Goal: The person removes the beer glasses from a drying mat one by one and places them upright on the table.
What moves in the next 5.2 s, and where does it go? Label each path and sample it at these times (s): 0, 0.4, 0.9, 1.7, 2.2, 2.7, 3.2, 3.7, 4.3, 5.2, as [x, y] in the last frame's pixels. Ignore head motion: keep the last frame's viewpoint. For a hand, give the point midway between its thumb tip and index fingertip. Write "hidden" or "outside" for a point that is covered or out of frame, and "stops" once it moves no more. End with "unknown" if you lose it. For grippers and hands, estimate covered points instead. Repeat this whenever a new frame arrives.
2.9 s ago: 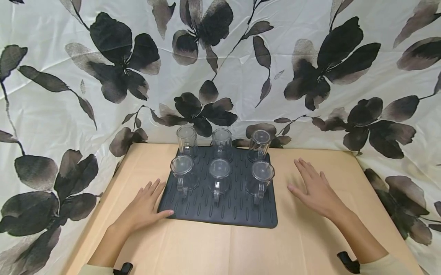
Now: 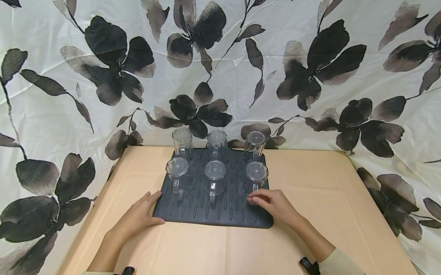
clear glass beer mug: [254, 178] [252, 176] [258, 171] [281, 155] [287, 152] [295, 148] [292, 148] [290, 144] [285, 140] [280, 142]
right hand: [250, 200] [249, 200] [256, 195] [279, 182] [289, 179] [297, 176] [296, 175] [294, 170] [287, 167] [282, 169]

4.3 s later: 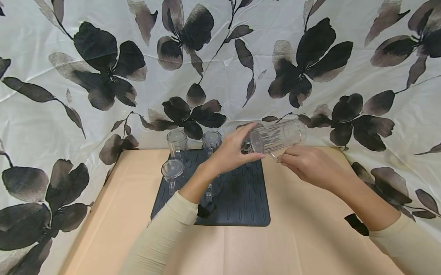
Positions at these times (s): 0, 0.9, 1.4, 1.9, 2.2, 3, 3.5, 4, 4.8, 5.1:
clear glass beer mug: [277, 137] [272, 140] [267, 138] [266, 136] [264, 134] [265, 133] [269, 130] [272, 128] [291, 132] [293, 134]
left hand: [260, 139] [255, 145] [250, 144] [248, 144] [246, 144] [247, 146] [251, 142] [248, 139] [195, 140] [174, 143]
right hand: [280, 165] [275, 166] [287, 157] [291, 155] [287, 153] [281, 153] [286, 150] [290, 147] [305, 151] [306, 152]

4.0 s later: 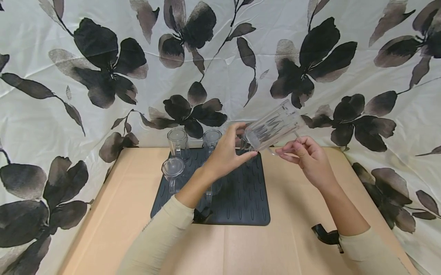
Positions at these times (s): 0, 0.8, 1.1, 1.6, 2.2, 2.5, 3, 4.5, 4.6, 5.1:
clear glass beer mug: [274, 128] [292, 132] [295, 135] [294, 138] [288, 142] [286, 144] [283, 148] stops
left hand: [249, 139] [197, 139] [175, 142] [142, 157] [146, 182] [157, 197] [160, 208] stops
right hand: [292, 147] [307, 151] [308, 153] [303, 155] [294, 156] [292, 158] [288, 160] [293, 165] [295, 166] [283, 168]

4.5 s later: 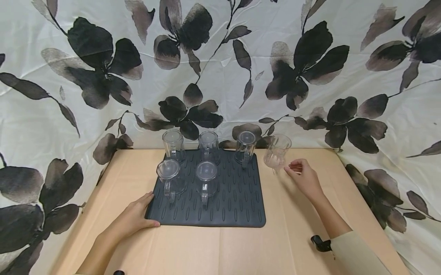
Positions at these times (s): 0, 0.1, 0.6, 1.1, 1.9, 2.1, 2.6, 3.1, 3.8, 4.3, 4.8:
clear glass beer mug: [206, 179] [206, 179] [206, 179] [206, 179] [206, 179] [206, 179] [206, 178] [206, 178] [208, 174] [223, 161] [245, 151]
right hand: [289, 166] [290, 167] [279, 169] [251, 174] [213, 194] [207, 196] [199, 199] [199, 200] [203, 197] [218, 185] [241, 175]

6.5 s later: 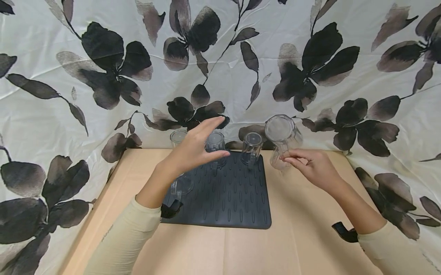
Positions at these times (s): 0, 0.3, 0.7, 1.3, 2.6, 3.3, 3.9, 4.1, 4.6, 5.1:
clear glass beer mug: [283, 132] [285, 130] [283, 129] [275, 131] [272, 124] [268, 131] [275, 126] [286, 123] [308, 124] [324, 126]
left hand: [225, 137] [245, 130] [262, 126] [262, 132] [252, 130] [251, 145] [247, 141] [239, 140] [198, 134] [152, 149]
right hand: [285, 160] [286, 158] [282, 156] [277, 158] [295, 144] [287, 149] [294, 145] [303, 144] [321, 147] [336, 151]

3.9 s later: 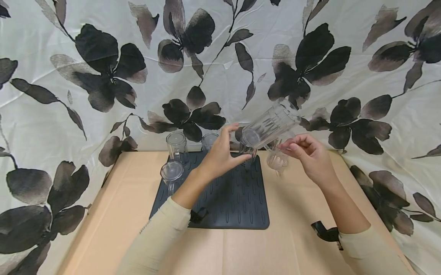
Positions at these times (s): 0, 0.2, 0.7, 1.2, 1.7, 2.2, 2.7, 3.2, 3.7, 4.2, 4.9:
clear glass beer mug: [270, 126] [281, 123] [302, 123] [318, 125] [323, 133] [320, 142] [316, 146] [310, 151] [308, 153] stops
left hand: [242, 141] [235, 141] [194, 135] [147, 151] [144, 176] [156, 198] [156, 210] [156, 210] unknown
right hand: [289, 145] [298, 143] [316, 146] [330, 150] [334, 156] [330, 161] [323, 163] [318, 163] [314, 166] [314, 167] [323, 160]

